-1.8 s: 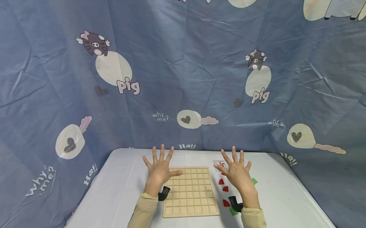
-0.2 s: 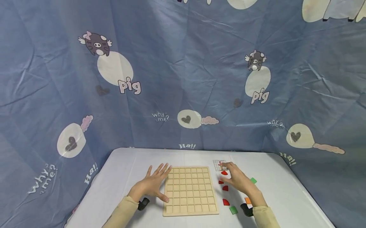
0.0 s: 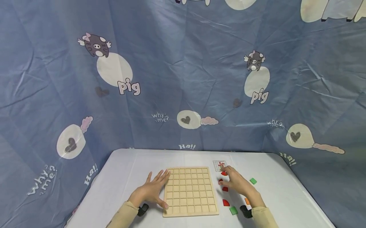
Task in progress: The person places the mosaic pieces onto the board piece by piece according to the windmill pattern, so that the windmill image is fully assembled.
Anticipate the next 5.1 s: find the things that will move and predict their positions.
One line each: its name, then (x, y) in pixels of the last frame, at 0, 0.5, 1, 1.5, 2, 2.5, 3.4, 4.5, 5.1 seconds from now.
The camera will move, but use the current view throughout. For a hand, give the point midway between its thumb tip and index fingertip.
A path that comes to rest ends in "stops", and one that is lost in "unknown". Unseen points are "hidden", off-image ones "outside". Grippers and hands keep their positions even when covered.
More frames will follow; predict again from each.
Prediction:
red quarter-circle mosaic piece: (221, 181) (221, 181) (221, 181) (221, 181) (219, 181) (214, 176) (194, 174) (189, 176) (188, 176)
right hand: (216, 176) (216, 181) (216, 183) (217, 182) (216, 181) (211, 176) (191, 174) (185, 176) (185, 176)

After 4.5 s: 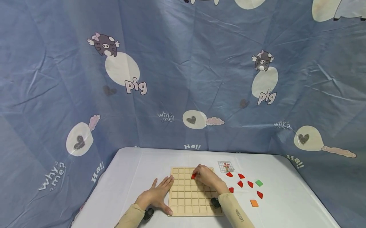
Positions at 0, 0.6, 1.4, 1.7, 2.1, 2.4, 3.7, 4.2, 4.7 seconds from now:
right hand: (190, 176) (190, 176) (190, 175) (192, 173) (206, 174) (216, 175) (238, 176) (237, 177) (234, 178)

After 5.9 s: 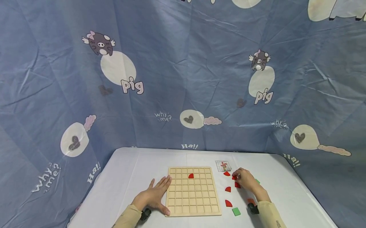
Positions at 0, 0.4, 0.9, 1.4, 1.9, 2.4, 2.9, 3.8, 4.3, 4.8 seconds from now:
red quarter-circle mosaic piece: (234, 177) (234, 178) (233, 177) (234, 176) (235, 176) (234, 176) (234, 173) (212, 172) (199, 176) (193, 178)
right hand: (231, 178) (231, 174) (231, 177) (230, 178) (231, 178) (231, 178) (230, 175) (209, 173) (196, 176) (189, 179)

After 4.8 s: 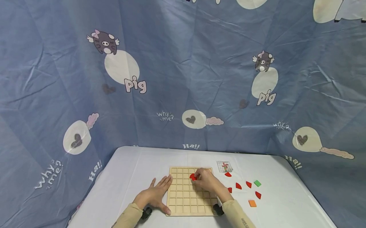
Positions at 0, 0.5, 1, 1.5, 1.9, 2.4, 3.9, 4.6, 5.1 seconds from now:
red quarter-circle mosaic piece: (230, 189) (230, 189) (230, 189) (230, 189) (230, 189) (230, 189) (230, 189) (229, 189) (226, 183)
right hand: (190, 180) (188, 182) (188, 182) (189, 181) (189, 181) (191, 179) (226, 190) (224, 191) (221, 185)

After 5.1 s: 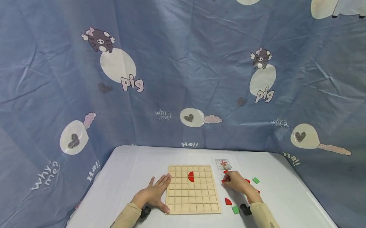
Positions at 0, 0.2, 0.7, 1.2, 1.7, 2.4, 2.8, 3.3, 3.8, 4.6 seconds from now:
red quarter-circle mosaic piece: (224, 181) (223, 180) (223, 182) (224, 181) (224, 181) (216, 179) (205, 178) (199, 179) stops
right hand: (220, 183) (219, 182) (219, 182) (219, 181) (220, 182) (213, 179) (202, 178) (196, 179) stops

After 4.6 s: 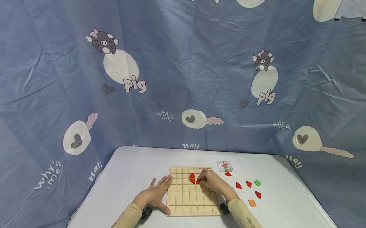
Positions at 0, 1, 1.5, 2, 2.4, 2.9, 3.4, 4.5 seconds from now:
red quarter-circle mosaic piece: hidden hidden hidden (239, 185) (239, 185) (238, 185) (238, 185) (213, 180)
right hand: (194, 182) (208, 180) (225, 183) (234, 186) (234, 187) (234, 186) (233, 186) (208, 181)

